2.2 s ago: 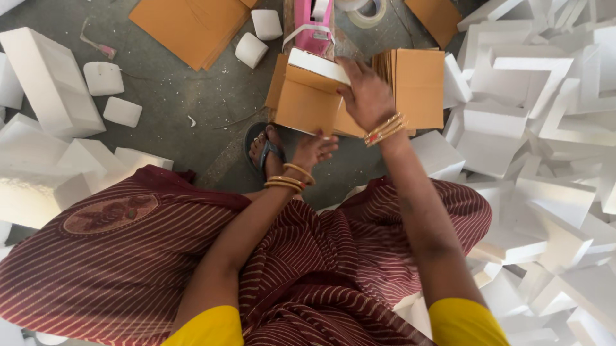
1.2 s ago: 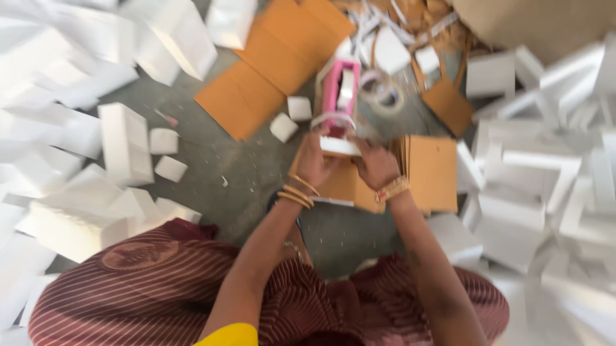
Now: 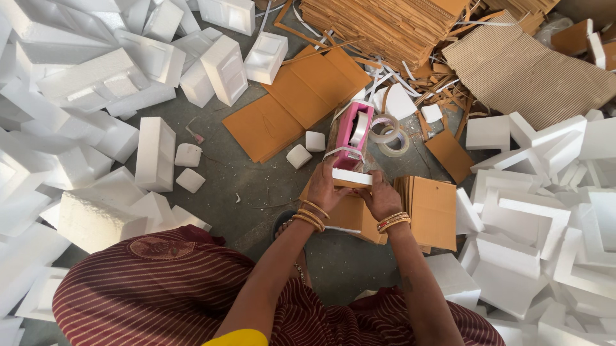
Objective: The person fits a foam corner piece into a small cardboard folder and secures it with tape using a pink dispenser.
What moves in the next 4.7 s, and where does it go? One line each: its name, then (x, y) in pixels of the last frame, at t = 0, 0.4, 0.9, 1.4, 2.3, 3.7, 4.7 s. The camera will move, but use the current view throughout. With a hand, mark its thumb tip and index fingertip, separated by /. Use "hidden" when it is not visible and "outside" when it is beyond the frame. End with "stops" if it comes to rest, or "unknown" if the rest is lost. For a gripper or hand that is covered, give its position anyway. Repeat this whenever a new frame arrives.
left hand: (350, 190)/(337, 156) (340, 186)/(337, 167) stops

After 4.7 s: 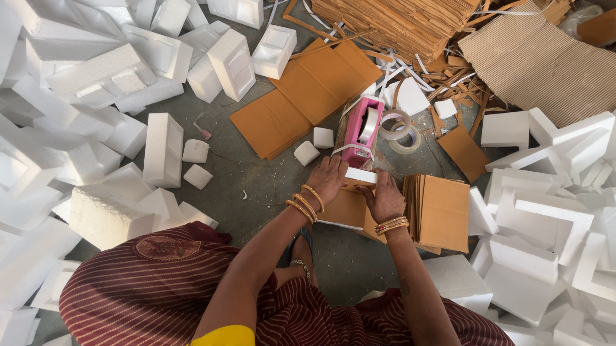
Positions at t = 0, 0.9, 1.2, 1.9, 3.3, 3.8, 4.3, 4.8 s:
foam corner piece with brown cardboard cover: (351, 194) (352, 195) (352, 195) (351, 196) (352, 207) stops
left hand: (345, 185)/(343, 165) (346, 187)/(342, 167) (345, 187)/(342, 167) (345, 188)/(342, 168) (344, 197)/(346, 182) (344, 202)/(345, 184) (344, 204)/(343, 182) (354, 208)/(348, 185)
right hand: (359, 187)/(378, 171) (358, 188)/(377, 172) (358, 190)/(377, 173) (358, 190)/(376, 173) (366, 197)/(366, 198) (354, 207)/(359, 215) (348, 209)/(371, 197) (368, 219)/(369, 195)

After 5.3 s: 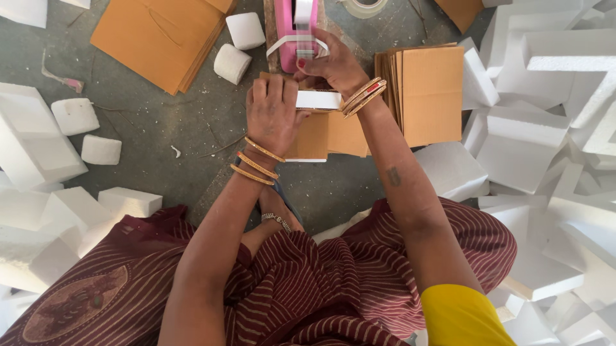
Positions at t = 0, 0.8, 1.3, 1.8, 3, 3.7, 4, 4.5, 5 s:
foam corner piece with brown cardboard cover: (308, 115) (309, 118) (312, 130) (313, 132) (302, 125) (299, 115) (304, 111) (306, 102) (311, 99)
left hand: (307, 116)/(294, 83) (308, 119)/(295, 91) (304, 122)/(298, 102) (306, 129)/(300, 106) (289, 120)/(285, 94) (300, 128)/(275, 77) (294, 115)/(284, 84) (296, 109)/(289, 76) (298, 103)/(293, 72)
right hand: (302, 64)/(313, 31) (302, 78)/(315, 32) (307, 96)/(316, 49) (309, 102)/(330, 61) (300, 122)/(330, 83) (320, 121)/(328, 93) (332, 86)/(326, 71) (320, 66)/(323, 69) (315, 109)/(319, 114)

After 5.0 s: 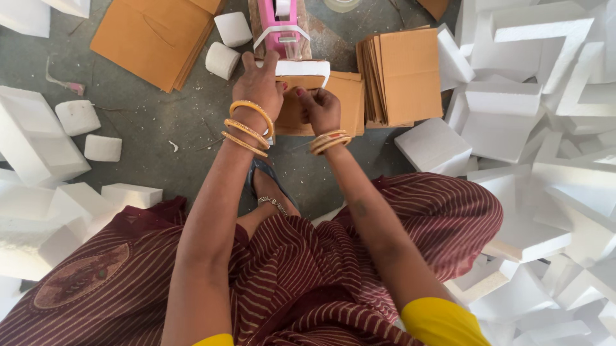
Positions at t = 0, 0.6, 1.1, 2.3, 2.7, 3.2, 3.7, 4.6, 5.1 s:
foam corner piece with brown cardboard cover: (294, 82) (291, 88) (290, 89) (290, 89) (289, 115) (292, 116) (296, 122) (267, 102) (317, 89)
left hand: (281, 85)/(273, 55) (275, 96)/(270, 69) (277, 103)/(270, 76) (278, 103)/(271, 75) (285, 130)/(279, 108) (281, 132)/(280, 112) (280, 138)/(283, 117) (243, 105)/(228, 86) (271, 126)/(260, 107)
right hand: (298, 92)/(304, 98) (296, 101)/(314, 81) (290, 53)/(294, 27) (285, 64)/(292, 28) (290, 90)/(300, 52) (293, 100)/(308, 48) (298, 102)/(307, 65) (328, 84)/(330, 69) (350, 120)/(364, 81)

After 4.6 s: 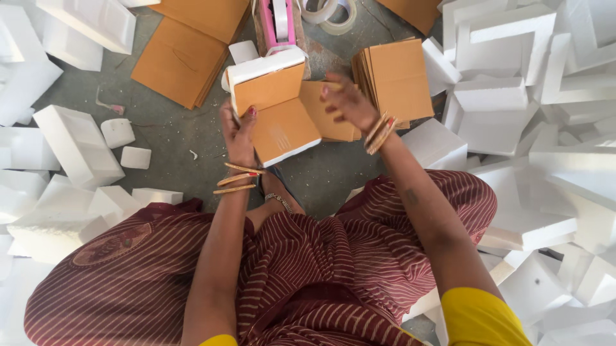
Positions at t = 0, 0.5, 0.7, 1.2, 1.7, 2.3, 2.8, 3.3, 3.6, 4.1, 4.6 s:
foam corner piece with brown cardboard cover: (274, 108) (315, 93) (321, 113) (333, 116) (379, 137) hidden hidden hidden hidden hidden hidden
plain white L-shaped foam piece: (506, 43) (506, 43) (506, 43) (506, 43) (506, 43) (506, 43) (506, 43) (506, 43) (506, 43) (506, 43) (440, 60)
left hand: (253, 110)/(242, 97) (280, 132)/(271, 117) (270, 142)/(265, 132) (273, 145)/(270, 138) (278, 146)/(276, 140) (284, 148)/(280, 140) (283, 148)/(279, 139) (272, 141)/(270, 135) (266, 142)/(265, 135) (270, 143)/(268, 136) (275, 146)/(271, 140)
right hand: (325, 90)/(330, 80) (345, 117)/(357, 85) (355, 128)/(366, 89) (360, 143)/(377, 107) (404, 100)/(413, 72) (447, 64)/(483, 32) (473, 96)/(520, 75) (438, 108)/(468, 87) (472, 111)/(499, 97) (455, 103)/(464, 81) unknown

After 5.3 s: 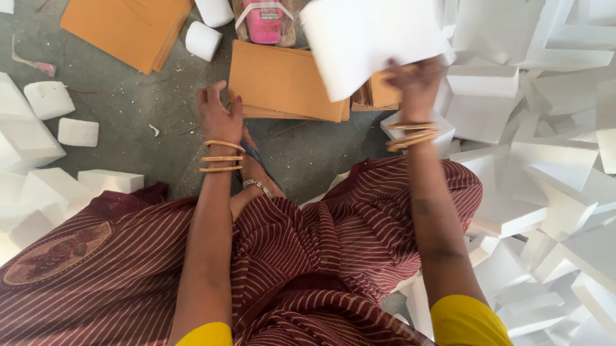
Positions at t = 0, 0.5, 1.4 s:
plain white L-shaped foam piece: (371, 40) (296, 71) (302, 70)
left hand: (236, 99)/(222, 85) (238, 100)/(228, 91) (249, 105)/(232, 91)
right hand: (397, 67)/(420, 51) (323, 100)/(329, 96) (317, 98)/(323, 95)

